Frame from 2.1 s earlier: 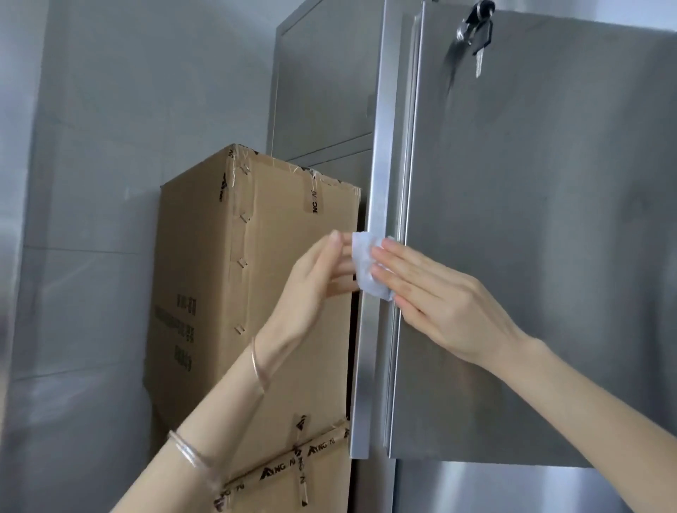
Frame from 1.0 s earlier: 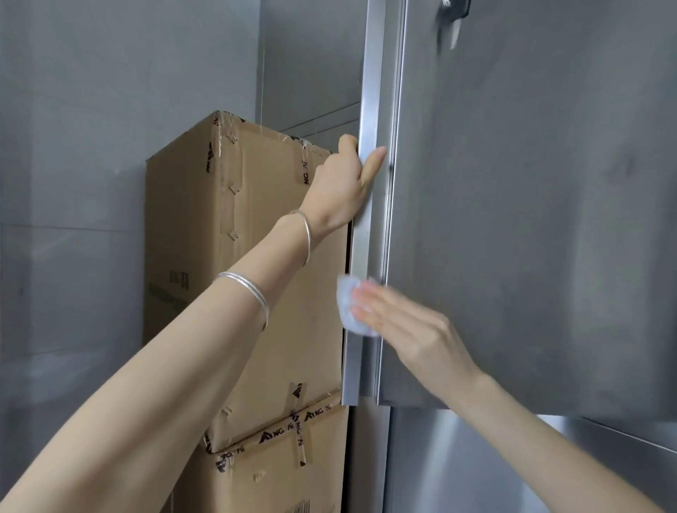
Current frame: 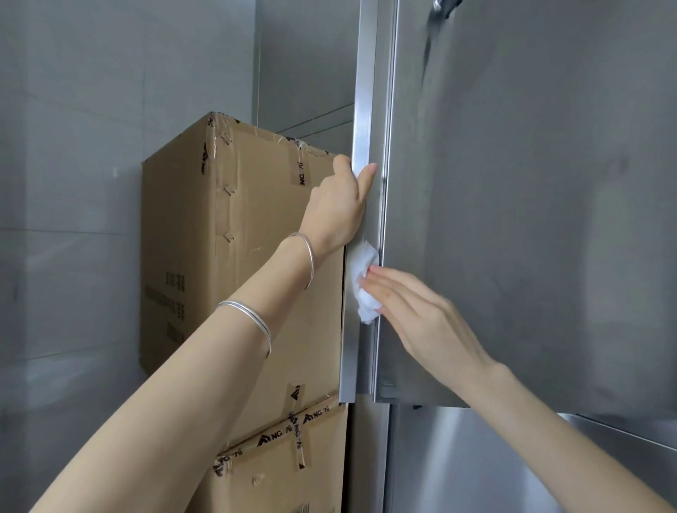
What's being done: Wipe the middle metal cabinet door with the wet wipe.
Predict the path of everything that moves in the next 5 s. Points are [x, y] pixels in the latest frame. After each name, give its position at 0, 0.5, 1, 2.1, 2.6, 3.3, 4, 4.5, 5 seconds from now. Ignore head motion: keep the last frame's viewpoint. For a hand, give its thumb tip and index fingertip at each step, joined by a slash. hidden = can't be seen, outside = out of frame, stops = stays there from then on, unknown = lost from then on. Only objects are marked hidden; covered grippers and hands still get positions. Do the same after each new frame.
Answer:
white wet wipe: [365, 281] [366, 288] [358, 373] [432, 247] [439, 260] [433, 290] [417, 387] [361, 491] [342, 493]
stainless steel cabinet door with lock: [524, 188] [532, 185] [524, 196] [524, 221] [526, 224] [529, 247] stops
stainless steel cabinet door with lock: hidden hidden hidden [459, 383] [459, 383] [459, 383] outside outside outside
left hand: [368, 161]/[349, 182] [370, 157]/[350, 178] [366, 167]/[349, 186] [402, 275]/[378, 242] [413, 287]/[398, 257] [389, 389]/[372, 349] [371, 409]/[356, 367] outside/[336, 471] outside
right hand: [392, 297]/[367, 278] [379, 292]/[379, 302] [369, 368]/[376, 396] [446, 267]/[440, 248] [451, 271]/[443, 259] [444, 299]/[437, 290] [432, 402]/[424, 387] outside/[368, 499] [362, 506]/[344, 491]

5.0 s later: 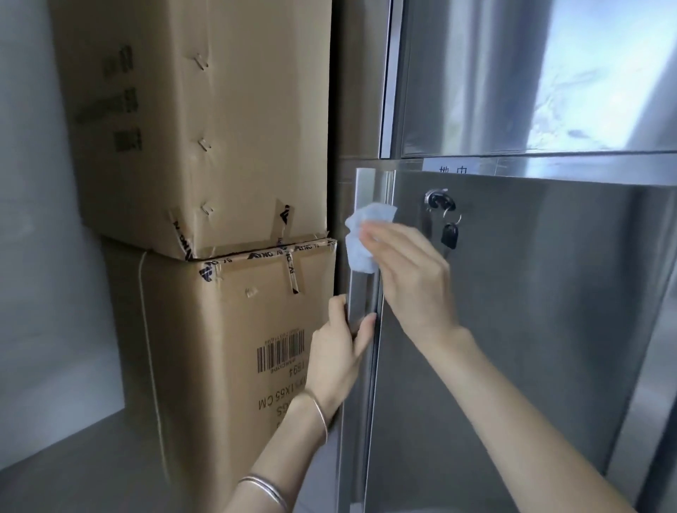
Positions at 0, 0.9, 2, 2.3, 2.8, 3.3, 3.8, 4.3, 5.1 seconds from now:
white wet wipe: [364, 235] [364, 285] [370, 195] [376, 228] [378, 199] [376, 206] [361, 333] [351, 284] [356, 346]
stainless steel cabinet door with lock: [508, 349] [514, 331] [497, 323] [509, 329] [512, 333] [498, 341] [489, 335] [476, 330] [466, 334]
left hand: [369, 311]/[351, 304] [385, 341]/[358, 335] [386, 333]/[353, 318] [389, 338]/[355, 324] [388, 339]/[356, 326] [384, 344]/[354, 327] [374, 367]/[342, 358] [369, 391]/[346, 376] [371, 269]/[367, 271]
right hand: [385, 246]/[366, 230] [383, 294]/[368, 279] [390, 213]/[378, 201] [386, 241]/[384, 236] [387, 221]/[382, 214] [387, 225]/[383, 229] [373, 344]/[372, 348] [371, 306]/[355, 293] [365, 357]/[354, 340]

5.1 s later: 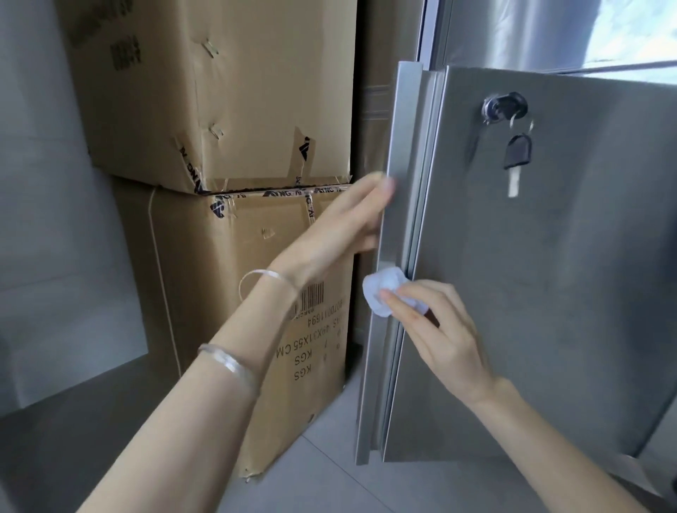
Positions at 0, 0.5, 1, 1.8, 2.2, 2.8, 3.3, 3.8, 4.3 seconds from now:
white wet wipe: [386, 290] [374, 348] [366, 383] [370, 363] [375, 327] [366, 361] [357, 446] [384, 323] [392, 271]
stainless steel cabinet door with lock: [534, 270] [537, 266] [529, 259] [534, 259] [531, 255] [527, 252] [524, 253] [530, 257] [527, 259]
left hand: [413, 192]/[401, 205] [405, 182]/[380, 208] [393, 213]/[377, 233] [386, 242]/[365, 256] [380, 289]/[366, 309] [381, 279]/[360, 301] [381, 282]/[363, 305] [379, 279]/[368, 305] [377, 278]/[371, 301]
right hand: [395, 302]/[385, 282] [390, 344]/[377, 337] [380, 379]/[372, 387] [380, 362]/[378, 367] [390, 326]/[383, 330] [385, 355]/[378, 362] [375, 453]/[363, 454] [394, 342]/[389, 329] [398, 284]/[397, 282]

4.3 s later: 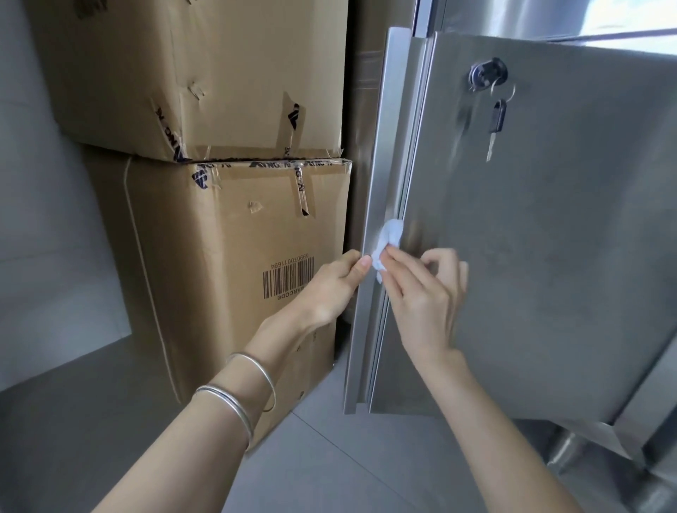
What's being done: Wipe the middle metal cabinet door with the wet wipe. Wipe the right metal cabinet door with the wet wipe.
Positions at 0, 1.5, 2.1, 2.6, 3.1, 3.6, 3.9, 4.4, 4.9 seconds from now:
white wet wipe: [386, 245] [473, 284] [508, 229] [514, 211] outside hidden hidden hidden hidden
stainless steel cabinet door with lock: [524, 233] [550, 238] [559, 242] [571, 235] [571, 235] [571, 235] hidden hidden hidden
left hand: [370, 253]/[363, 277] [388, 252]/[385, 203] [456, 237]/[471, 195] [451, 228]/[466, 189] outside unknown
right hand: [392, 258]/[391, 256] [473, 301]/[472, 289] [513, 242]/[512, 241] [519, 224]/[515, 221] outside unknown

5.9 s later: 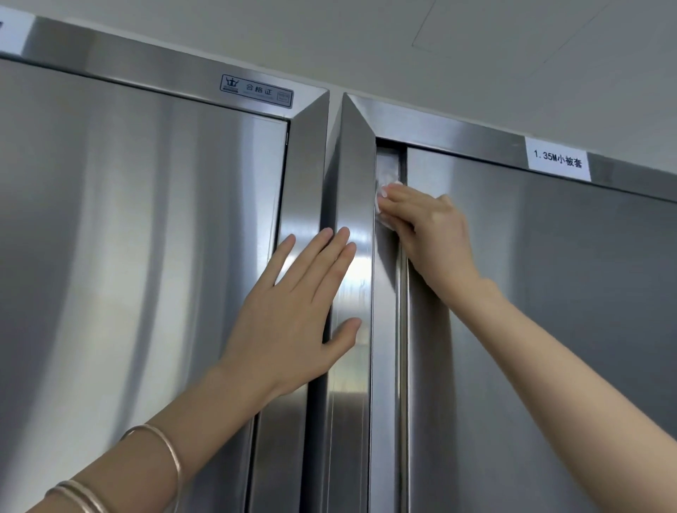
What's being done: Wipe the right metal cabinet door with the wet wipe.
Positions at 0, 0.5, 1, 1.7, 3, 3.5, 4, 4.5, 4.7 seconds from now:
white wet wipe: [385, 194] [386, 183] [382, 163] [383, 421] outside outside outside outside outside
left hand: [352, 311]/[344, 244] [353, 312]/[344, 245] [353, 312]/[345, 245] [346, 488]/[348, 397] outside/[346, 512] outside outside outside outside
right hand: [386, 210]/[380, 210] [389, 204]/[381, 191] [392, 169]/[379, 159] [393, 447]/[379, 426] outside outside outside outside outside

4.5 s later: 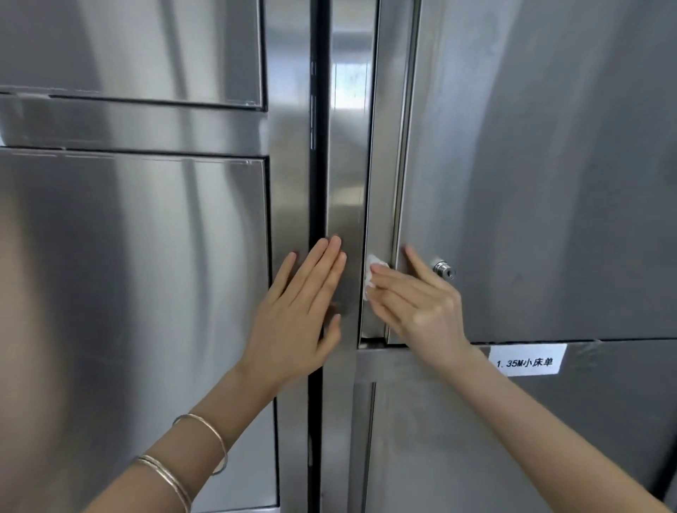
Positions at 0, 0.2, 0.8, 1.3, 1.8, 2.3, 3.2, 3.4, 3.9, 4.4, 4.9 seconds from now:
white wet wipe: [373, 273] [370, 322] [364, 419] [362, 391] [357, 384] [357, 382] [358, 427] [356, 460] outside [352, 498] [355, 446]
left hand: [333, 306]/[337, 247] [342, 343]/[344, 291] [340, 408]/[336, 365] [341, 408]/[334, 368] [341, 410]/[334, 368] [339, 409]/[334, 369] [342, 430]/[343, 395] [342, 489]/[345, 459] outside/[333, 492] stops
right hand: [374, 285]/[378, 292] [370, 330]/[372, 337] [368, 428]/[368, 426] [364, 409]/[357, 402] [363, 386]/[358, 381] [362, 384]/[357, 375] [359, 437]/[357, 430] [356, 464]/[354, 461] outside [352, 501]/[362, 502] [356, 454]/[360, 453]

